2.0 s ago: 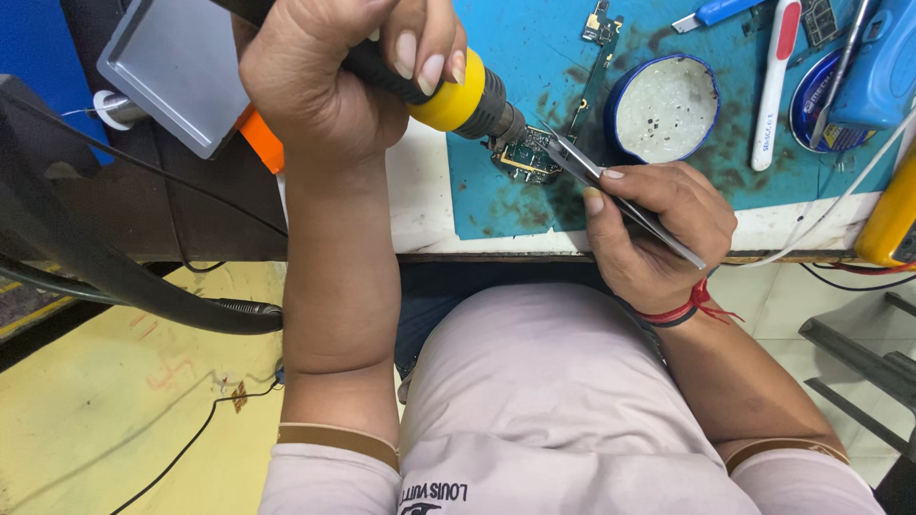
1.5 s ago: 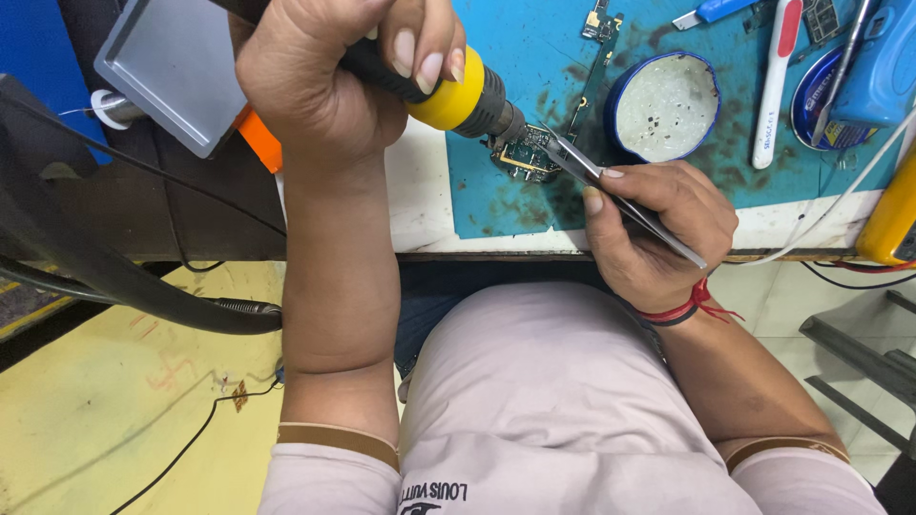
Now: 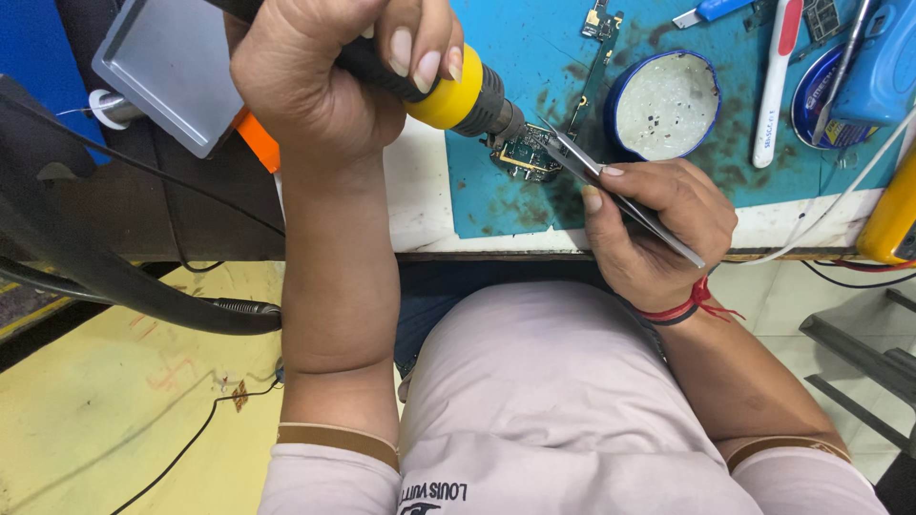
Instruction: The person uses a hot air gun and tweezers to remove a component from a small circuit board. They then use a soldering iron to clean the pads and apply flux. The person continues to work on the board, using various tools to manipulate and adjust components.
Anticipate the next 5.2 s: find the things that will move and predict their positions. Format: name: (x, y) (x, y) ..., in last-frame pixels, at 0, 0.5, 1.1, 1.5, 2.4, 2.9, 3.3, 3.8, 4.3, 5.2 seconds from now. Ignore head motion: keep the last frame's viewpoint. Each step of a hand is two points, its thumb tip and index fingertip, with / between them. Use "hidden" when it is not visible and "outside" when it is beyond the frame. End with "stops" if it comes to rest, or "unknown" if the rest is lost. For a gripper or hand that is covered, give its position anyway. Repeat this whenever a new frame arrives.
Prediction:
left hand: (346, 4)/(383, 33) (348, 15)/(387, 36) (345, 14)/(389, 32) (347, 7)/(384, 35) (344, 10)/(387, 29) (344, 14)/(386, 28) (338, 7)/(387, 27) (337, 7)/(382, 28) (342, 12)/(382, 34) (349, 25)/(391, 20)

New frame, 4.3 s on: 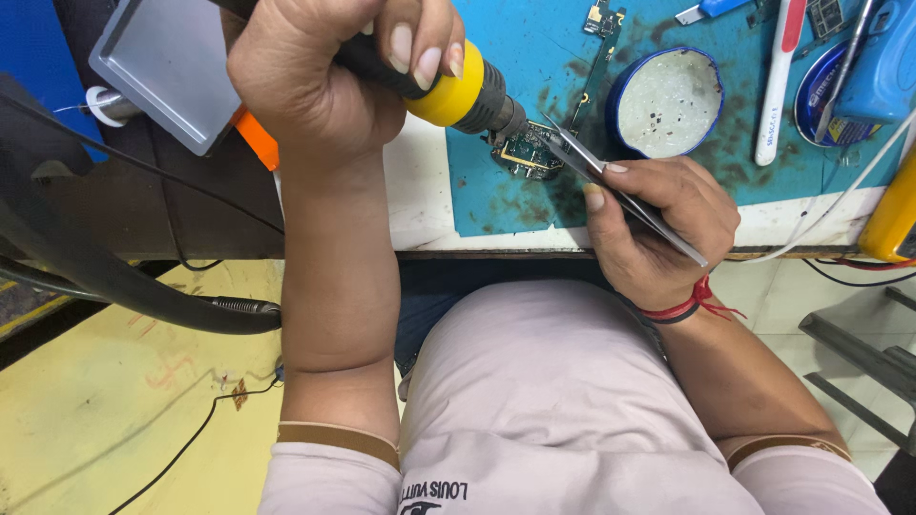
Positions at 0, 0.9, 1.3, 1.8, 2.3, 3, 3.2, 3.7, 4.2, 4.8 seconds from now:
black and yellow hot air gun: (412, 70) (416, 72) (413, 73) (428, 85) (47, 392) outside outside stops
metal tweezers: (625, 197) (627, 198) (629, 201) (635, 195) (646, 191) (630, 186) (630, 187) (632, 181) (629, 183) (633, 190)
gray plastic tray: (172, 63) (172, 63) (172, 63) (172, 63) (172, 63) (172, 63) (172, 63) (172, 63) (172, 63) (203, 12)
left hand: (344, 9)/(385, 32) (352, 22)/(394, 17) (353, 18)/(395, 13) outside/(357, 10) outside/(21, 299) outside/(41, 168) outside/(63, 181) (399, 500)/(559, 430) outside/(702, 387) (361, 77)/outside
right hand: (595, 182)/(614, 174) (596, 184)/(613, 175) (599, 185)/(617, 176) (610, 183)/(630, 174) (624, 184)/(643, 171) (609, 181)/(624, 169) (607, 181)/(623, 168) (614, 181)/(635, 164) stops

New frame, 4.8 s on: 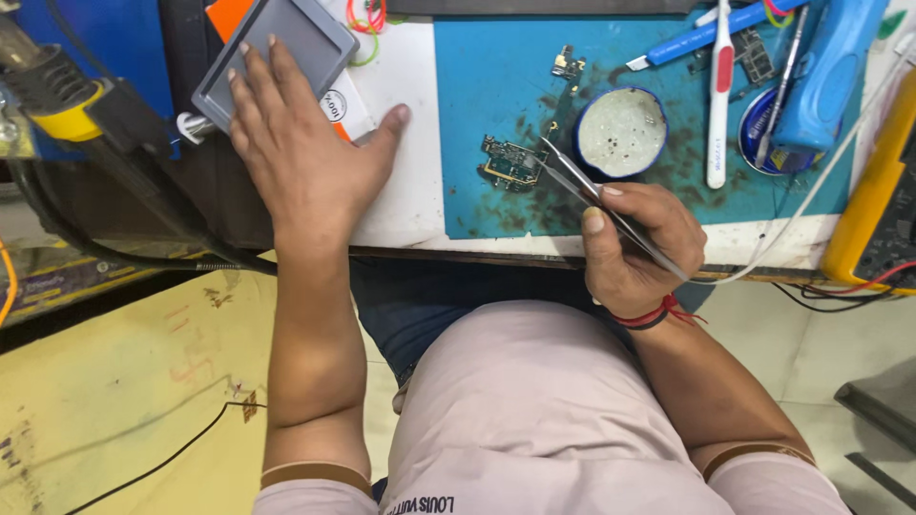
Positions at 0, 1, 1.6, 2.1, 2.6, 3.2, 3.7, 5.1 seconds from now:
metal tweezers: (610, 210) (608, 214) (603, 221) (600, 237) (650, 221) (684, 121) (670, 156) (701, 159)
small green circuit board: (512, 163) (512, 163) (512, 163) (512, 163) (512, 163) (520, 158) (517, 145) (526, 146)
gray plastic tray: (278, 64) (322, 57) (364, 78) hidden hidden hidden hidden hidden
orange and white battery box: (332, 103) (385, 114) (385, 79) hidden hidden hidden hidden hidden
round blue tin with white inside: (621, 132) (621, 132) (621, 132) (621, 132) (621, 132) (627, 124) (631, 107) (635, 114)
left hand: (390, 117)/(268, 47) (370, 135)/(290, 78) (355, 127)/(325, 99) unknown
right hand: (593, 207)/(611, 193) (587, 210)/(606, 197) (583, 216)/(599, 206) (578, 227)/(594, 215) (634, 215)/(653, 194) (584, 183)/(655, 117) (637, 162)/(660, 130) (689, 164)/(705, 149)

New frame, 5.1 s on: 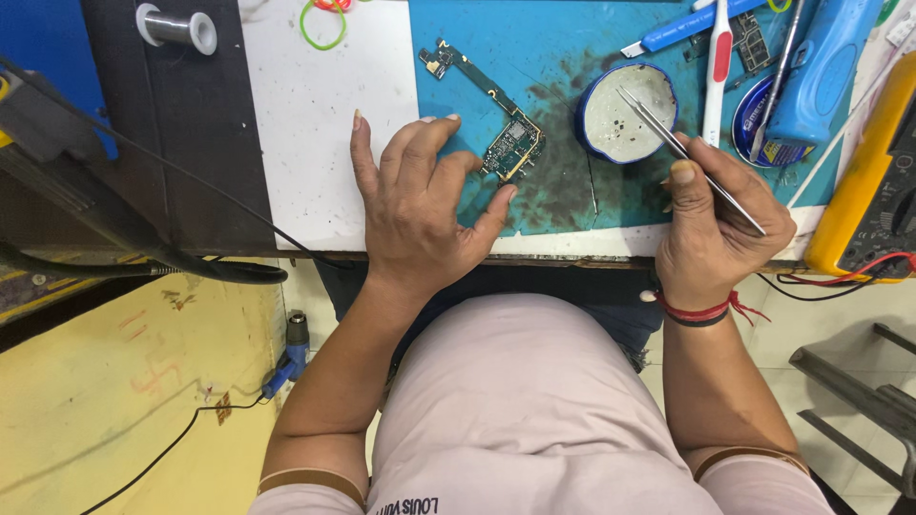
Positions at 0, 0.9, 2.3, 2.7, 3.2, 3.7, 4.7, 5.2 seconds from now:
metal tweezers: (690, 160) (682, 154) (687, 172) (592, 197) (588, 199) (587, 199) (587, 197) (594, 191)
right hand: (678, 165)/(693, 150) (669, 159)/(687, 138) (667, 174)/(682, 148) (575, 198)/(588, 181) (568, 198)/(580, 182) (566, 199)/(578, 182) (569, 196)/(579, 181) (574, 193)/(586, 176)

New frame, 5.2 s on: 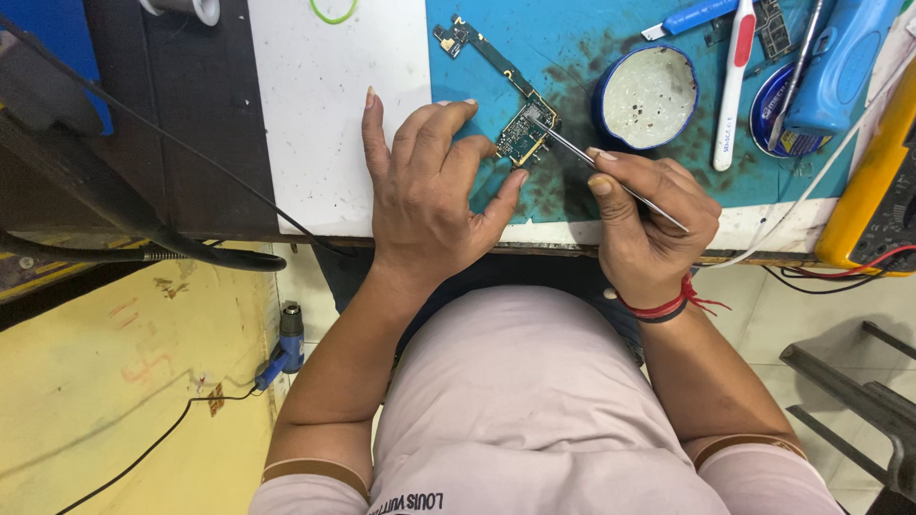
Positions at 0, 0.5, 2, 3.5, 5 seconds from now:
metal tweezers: (610, 175) (615, 173) (614, 173) (716, 155) (695, 145)
right hand: (589, 176)/(602, 158) (601, 169)/(608, 154) (595, 171)/(605, 157) (709, 164)/(722, 154) (688, 149)/(707, 133)

